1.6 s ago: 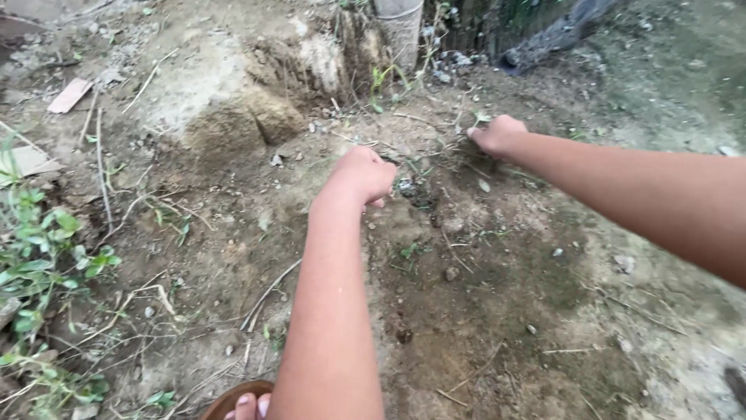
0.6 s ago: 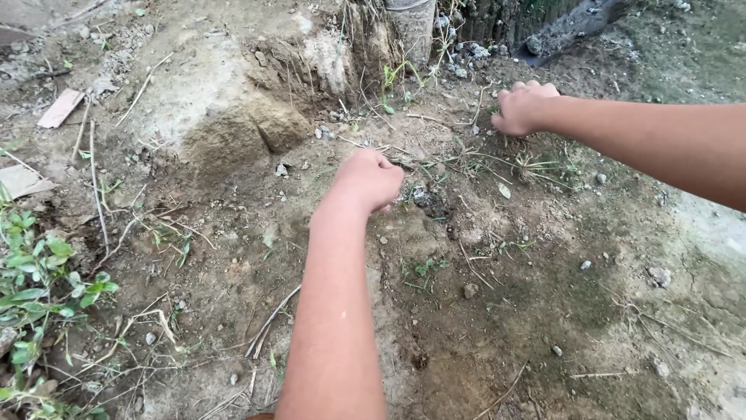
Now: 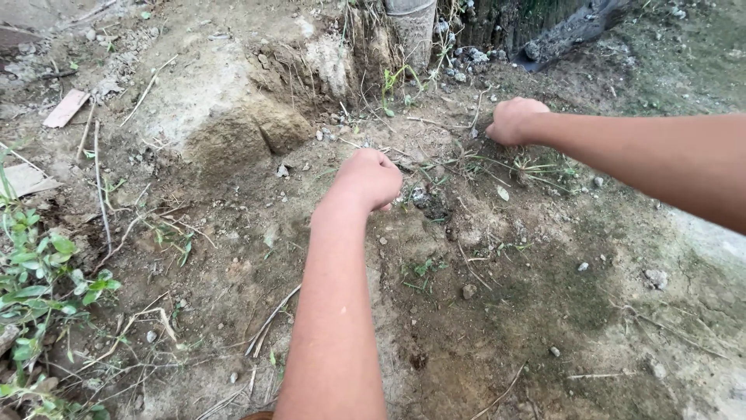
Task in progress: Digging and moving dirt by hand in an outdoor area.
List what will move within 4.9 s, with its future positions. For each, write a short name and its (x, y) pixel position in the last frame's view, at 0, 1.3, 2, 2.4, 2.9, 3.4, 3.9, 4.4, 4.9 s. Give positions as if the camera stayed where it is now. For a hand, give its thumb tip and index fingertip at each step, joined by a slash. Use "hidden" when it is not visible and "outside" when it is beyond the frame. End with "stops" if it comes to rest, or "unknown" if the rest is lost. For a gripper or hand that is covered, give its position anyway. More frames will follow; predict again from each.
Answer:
green leafy weed sprig: (393, 81) hidden (389, 133) (380, 144) (378, 162) (360, 172) (362, 152) stops
long pale branching weed stem: (441, 56) (441, 56) (441, 56) (441, 56) (441, 56) (441, 56) (441, 56) (417, 48) (422, 34)
left hand: (383, 184)/(394, 190) (375, 190)/(375, 195) (379, 181)/(385, 186) (374, 160)/(372, 170) (386, 159)/(391, 153) (348, 129)/(360, 158) (355, 137)/(355, 167) (364, 134)/(362, 161) (363, 131)/(360, 157)
right hand: (487, 133)/(511, 134) (398, 146)/(391, 123) (397, 144)/(406, 137) (391, 138)/(387, 145) (378, 135)/(376, 138) (396, 115)/(401, 127) (421, 78)/(427, 94) (424, 50)/(413, 70) (434, 39)/(445, 41)

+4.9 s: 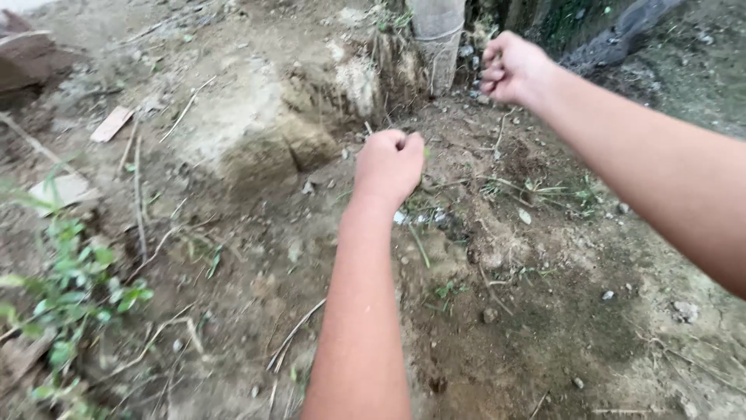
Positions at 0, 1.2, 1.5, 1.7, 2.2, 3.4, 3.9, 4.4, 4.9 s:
green leafy weed sprig: (424, 159) (441, 197) stops
long pale branching weed stem: (487, 49) (469, 133) stops
left hand: (415, 139)/(410, 164) (405, 148)/(401, 155) (390, 146)/(388, 153) (385, 148)/(386, 157) (381, 150)/(383, 158) (430, 206)/(418, 209) (489, 216)/(471, 201) (638, 233)/(606, 227) (644, 190)/(618, 190)
right hand: (486, 53)/(497, 55) (430, 39)/(461, 37) (429, 38)/(435, 17) (422, 32)/(438, 16) (417, 21)/(434, 22) (433, 173)/(444, 182) (483, 156)/(480, 168) (599, 219)/(594, 222) (682, 193)/(675, 195)

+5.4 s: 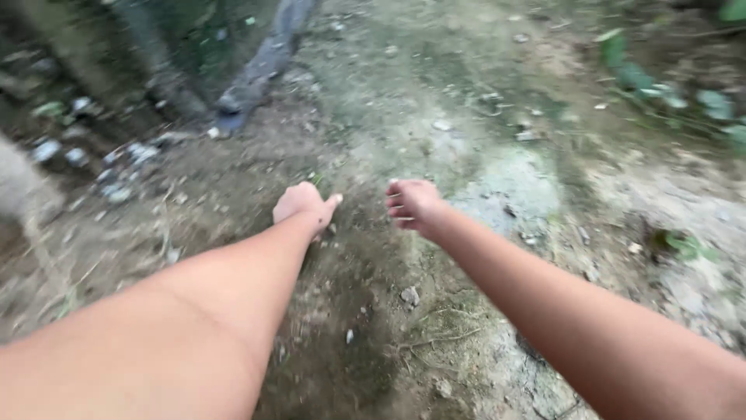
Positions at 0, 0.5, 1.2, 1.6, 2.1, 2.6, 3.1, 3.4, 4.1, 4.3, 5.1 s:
left hand: (340, 199)/(316, 213) (325, 180)/(322, 182) (313, 167)/(305, 167) (306, 158)/(301, 157) (311, 175)/(289, 183) (388, 204)/(383, 208) (448, 268)/(456, 262) (442, 264)/(444, 267) (437, 269)/(442, 277) (446, 264)/(451, 269) outside
right hand: (392, 184)/(388, 194) (387, 180)/(379, 184) (400, 218)/(392, 220) (410, 213)/(402, 214) (404, 209)/(395, 210) (478, 244)/(488, 264) (521, 284)/(535, 290) (523, 285)/(530, 295) (538, 204)/(548, 217) (518, 178)/(515, 184) (620, 388)/(641, 395)

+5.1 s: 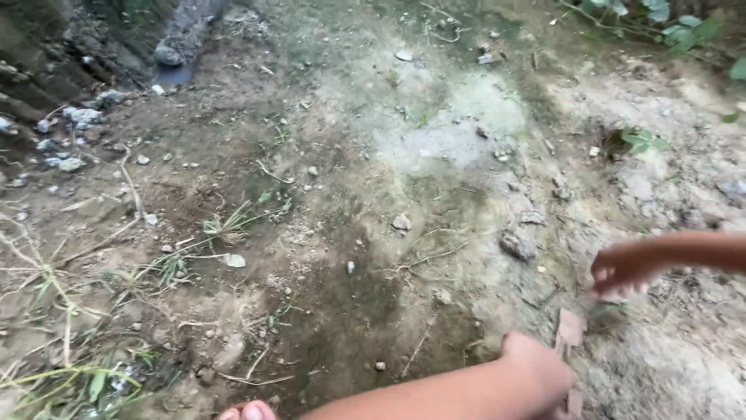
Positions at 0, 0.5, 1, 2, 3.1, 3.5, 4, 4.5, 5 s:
left hand: (546, 405)/(545, 387) (541, 396)/(542, 386) (528, 389)/(525, 384) (400, 103)/(389, 112) (430, 232)/(402, 147) (432, 235)/(406, 150) stops
right hand: (584, 284)/(602, 286) (590, 304)/(608, 302) (582, 298)/(592, 299) (524, 175)/(531, 189) (596, 208)/(612, 209) (606, 209)/(616, 216) (598, 213)/(612, 225) (510, 156)/(512, 160) (528, 199)/(543, 208)

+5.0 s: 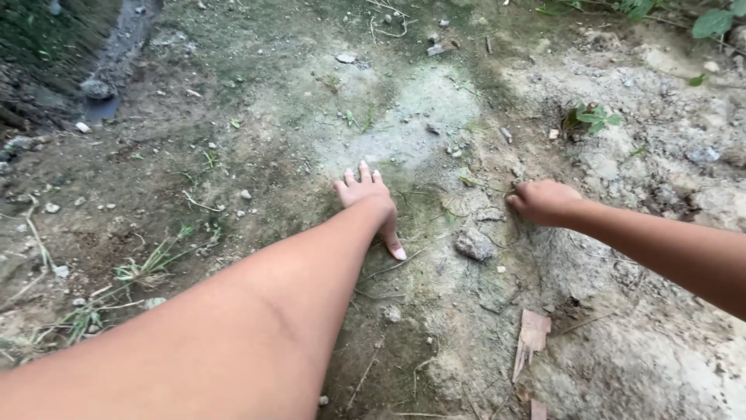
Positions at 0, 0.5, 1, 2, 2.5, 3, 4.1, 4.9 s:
left hand: (404, 257)/(372, 170) (403, 255)/(371, 173) (399, 260)/(369, 179) (392, 261)/(382, 192) (394, 263)/(384, 191) (390, 263)/(382, 196) (403, 227)/(395, 200) (397, 258)/(387, 186)
right hand: (507, 198)/(526, 204) (491, 154)/(500, 173) (456, 131)/(477, 127) (353, 144)/(371, 139) (355, 139)/(366, 138) (361, 138)/(383, 136) (333, 112)/(342, 111) (360, 151)/(366, 146)

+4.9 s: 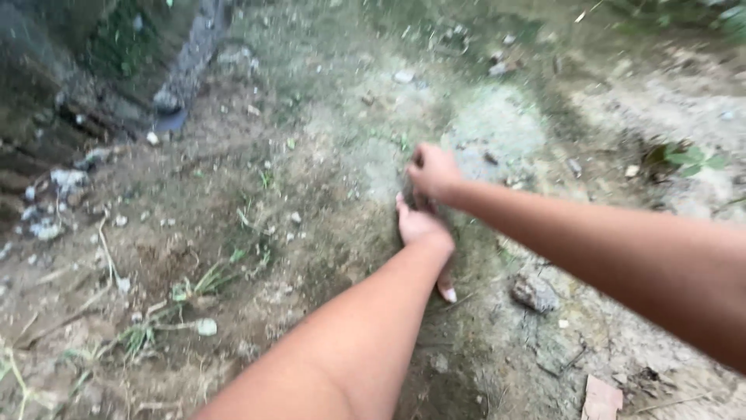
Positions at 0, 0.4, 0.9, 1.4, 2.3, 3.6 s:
grass tuft with runner: (196, 288) (196, 288) (196, 288) (215, 259) (242, 220) outside
left hand: (438, 293)/(434, 209) (437, 301)/(410, 202) (276, 249)/(247, 241) (249, 187)/(221, 187) (253, 158)/(234, 157) outside
right hand: (408, 168)/(414, 162) (383, 181)/(397, 180) (403, 244)/(408, 231) (412, 269)/(408, 265) (409, 280)/(406, 279) (321, 404)/(313, 330)

